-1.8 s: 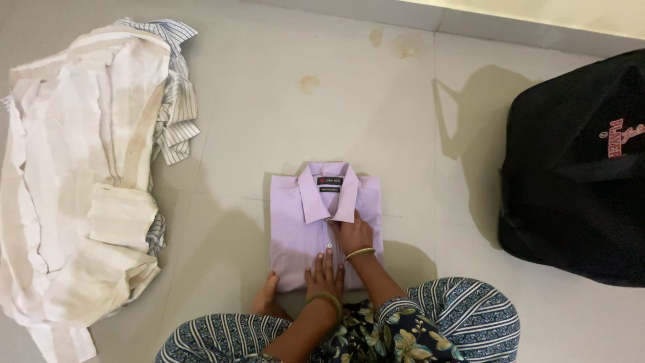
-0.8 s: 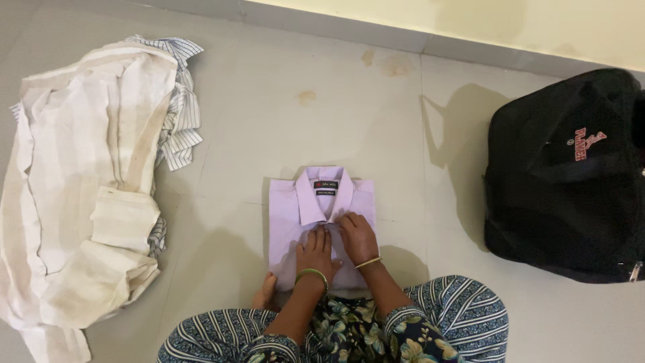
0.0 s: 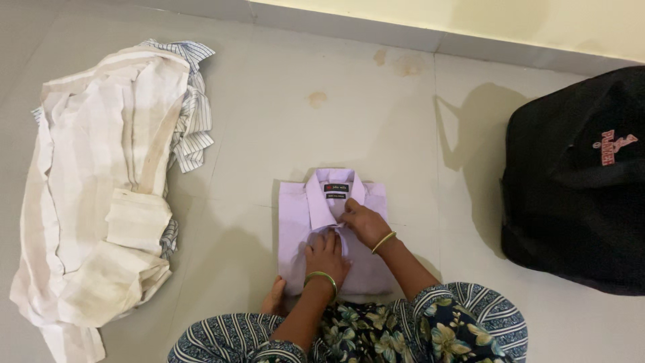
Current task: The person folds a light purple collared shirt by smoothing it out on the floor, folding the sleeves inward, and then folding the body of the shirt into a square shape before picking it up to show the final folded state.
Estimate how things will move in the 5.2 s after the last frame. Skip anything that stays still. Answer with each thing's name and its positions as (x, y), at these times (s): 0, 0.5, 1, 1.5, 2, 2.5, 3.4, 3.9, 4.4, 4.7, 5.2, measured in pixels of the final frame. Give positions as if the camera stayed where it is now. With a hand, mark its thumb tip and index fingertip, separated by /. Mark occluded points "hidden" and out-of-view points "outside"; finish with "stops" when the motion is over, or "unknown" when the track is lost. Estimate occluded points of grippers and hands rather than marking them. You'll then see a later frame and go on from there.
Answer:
left hand: (349, 263)/(336, 234) (331, 225)/(334, 221) (325, 221)/(329, 215) (328, 221)/(331, 218) (301, 201)/(301, 187) (318, 209)/(308, 210) (320, 212)/(305, 204) (327, 198)/(315, 206) (327, 206)/(330, 197) (322, 190)/(319, 173) (331, 180)/(326, 174)
right hand: (349, 224)/(343, 220) (347, 222)/(346, 219) (341, 224)/(342, 219) (339, 224)/(341, 217) (332, 222)/(340, 216) (324, 215)/(331, 218) (327, 212)/(330, 210) (330, 210)/(331, 207) (353, 195)/(349, 188) (357, 182)/(356, 174) (347, 178)/(350, 171)

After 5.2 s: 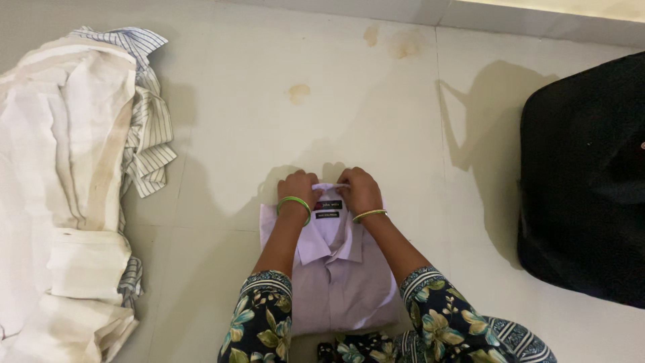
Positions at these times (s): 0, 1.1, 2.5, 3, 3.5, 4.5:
left hand: (321, 193)/(315, 186) (305, 239)/(286, 213) (349, 215)/(349, 193) (346, 196)/(352, 187) (347, 195)/(350, 187) (304, 263)/(310, 252)
right hand: (340, 191)/(342, 183) (350, 237)/(354, 211) (365, 221)/(369, 198) (362, 221)/(375, 195) (361, 221)/(371, 192) (367, 263)/(368, 230)

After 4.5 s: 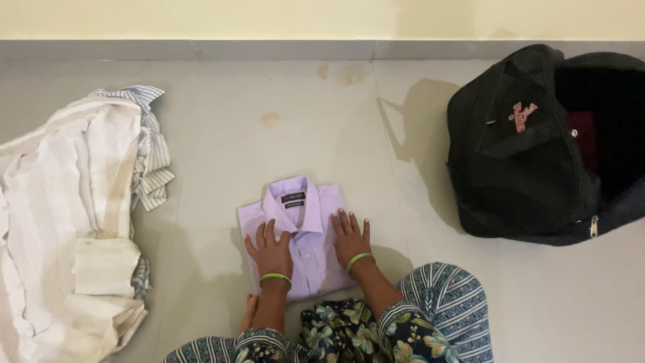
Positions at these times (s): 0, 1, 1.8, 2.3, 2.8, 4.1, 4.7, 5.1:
light purple collared shirt: (299, 242) (299, 237) (297, 237) (299, 238) (300, 238) (305, 249) (342, 241) (416, 283)
left hand: (283, 243)/(288, 235) (302, 260)/(290, 238) (281, 255)/(258, 244) (272, 255)/(236, 249) (269, 254)/(242, 255) (268, 250)/(247, 236) (286, 245)/(272, 224) (349, 298)/(321, 235)
right hand: (337, 243)/(335, 215) (322, 269)/(322, 237) (323, 256)/(330, 227) (343, 234)/(360, 214) (338, 232)/(355, 220) (343, 233)/(343, 216) (388, 227)/(388, 198) (469, 271)/(472, 235)

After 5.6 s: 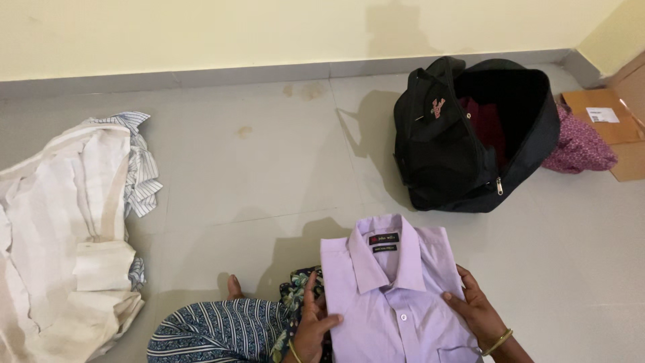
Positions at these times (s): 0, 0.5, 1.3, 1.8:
light purple collared shirt: (396, 297) (394, 298) (398, 275) (432, 250)
left hand: (341, 318)/(314, 271) (326, 264)/(310, 241) (354, 273)/(335, 235) (407, 258)/(382, 215)
right hand: (443, 295)/(446, 266) (440, 283)/(448, 257) (441, 276)/(429, 253) (461, 267)/(444, 246)

